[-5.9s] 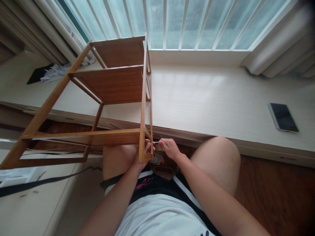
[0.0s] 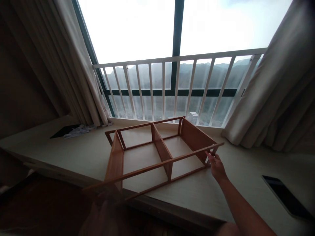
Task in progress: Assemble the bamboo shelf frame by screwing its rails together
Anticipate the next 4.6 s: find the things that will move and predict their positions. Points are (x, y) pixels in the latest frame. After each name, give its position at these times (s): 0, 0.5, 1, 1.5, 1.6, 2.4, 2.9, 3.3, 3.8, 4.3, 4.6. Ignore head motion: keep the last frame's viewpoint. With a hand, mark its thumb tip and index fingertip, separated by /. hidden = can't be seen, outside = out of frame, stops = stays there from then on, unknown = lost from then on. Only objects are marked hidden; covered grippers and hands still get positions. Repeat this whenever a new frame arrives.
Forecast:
bamboo shelf frame: (161, 153) (171, 156) (172, 151) stops
small metal hex key: (209, 159) (226, 193) (202, 215) outside outside outside outside (177, 206) (179, 192) (182, 181) (181, 178)
small dark screw: hidden hidden outside outside outside outside (97, 214) (164, 216) (173, 192) (174, 172) (173, 169)
right hand: (210, 155)/(205, 153) (230, 186)/(226, 178) unknown

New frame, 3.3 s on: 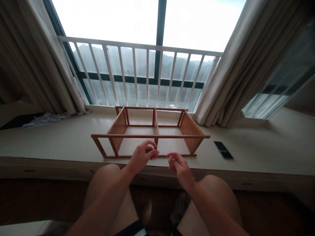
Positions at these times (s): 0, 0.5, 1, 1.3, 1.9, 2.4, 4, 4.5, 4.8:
small metal hex key: (163, 156) (164, 149) (166, 144) (165, 143) (165, 142) (165, 142) hidden (161, 145) (162, 145)
small dark screw: (157, 153) (161, 145) (160, 137) (160, 135) (158, 134) (158, 134) hidden hidden (160, 137)
left hand: (158, 151)/(155, 149) (161, 145)/(158, 143) (159, 136)/(163, 132) (158, 136)/(163, 132) (157, 136)/(163, 132) (157, 136)/(163, 131) (164, 150)/(163, 151) (161, 146)/(162, 147) (162, 141)/(162, 145)
right hand: (171, 158)/(166, 157) (161, 150)/(161, 150) (161, 142)/(161, 143) (160, 140)/(160, 141) (159, 139)/(160, 141) (160, 138)/(161, 141) (163, 150)/(160, 147) (162, 152)/(158, 147) (162, 148)/(164, 145)

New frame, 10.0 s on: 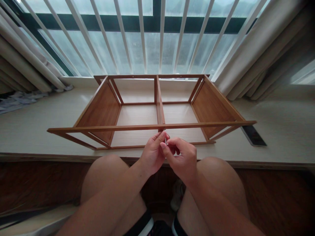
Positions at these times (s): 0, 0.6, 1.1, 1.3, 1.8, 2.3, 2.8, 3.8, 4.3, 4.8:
right hand: (163, 146)/(166, 150) (167, 142)/(164, 151) (165, 146)/(169, 151) (163, 146)/(169, 150) (162, 145)/(168, 150) (167, 139)/(165, 149) (166, 145)/(170, 151) (167, 147)/(167, 155) (165, 147)/(168, 152) (163, 146)/(167, 152)

